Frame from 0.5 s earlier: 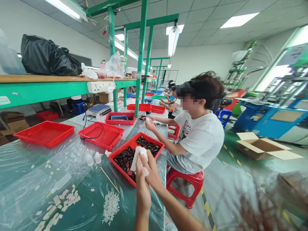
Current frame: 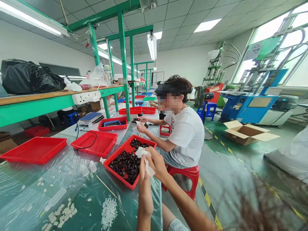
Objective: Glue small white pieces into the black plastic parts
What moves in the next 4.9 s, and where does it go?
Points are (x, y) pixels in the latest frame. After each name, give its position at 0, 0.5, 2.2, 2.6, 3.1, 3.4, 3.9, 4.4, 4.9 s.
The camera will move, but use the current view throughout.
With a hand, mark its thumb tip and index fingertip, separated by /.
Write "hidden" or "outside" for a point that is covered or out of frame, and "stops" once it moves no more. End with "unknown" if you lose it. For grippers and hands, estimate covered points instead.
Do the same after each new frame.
white tissue sheet: (145, 158) (150, 166) (137, 173) (143, 175) (150, 173) (153, 163) (141, 173) (140, 166) (149, 171)
right hand: (145, 154)/(144, 162) (143, 153)/(152, 162) unknown

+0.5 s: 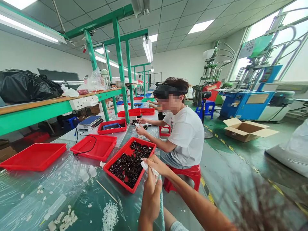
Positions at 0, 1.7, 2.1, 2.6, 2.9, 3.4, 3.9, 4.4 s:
white tissue sheet: (149, 169) (135, 175) (142, 177) (150, 175) (152, 165) (140, 176) (139, 169) (149, 173)
left hand: (159, 178)/(152, 164) (136, 175)/(142, 184) (136, 168)/(142, 160) (139, 167)/(150, 166) (131, 168)/(141, 162) (126, 170)/(139, 159) (126, 171)/(140, 160) (144, 171)/(142, 167)

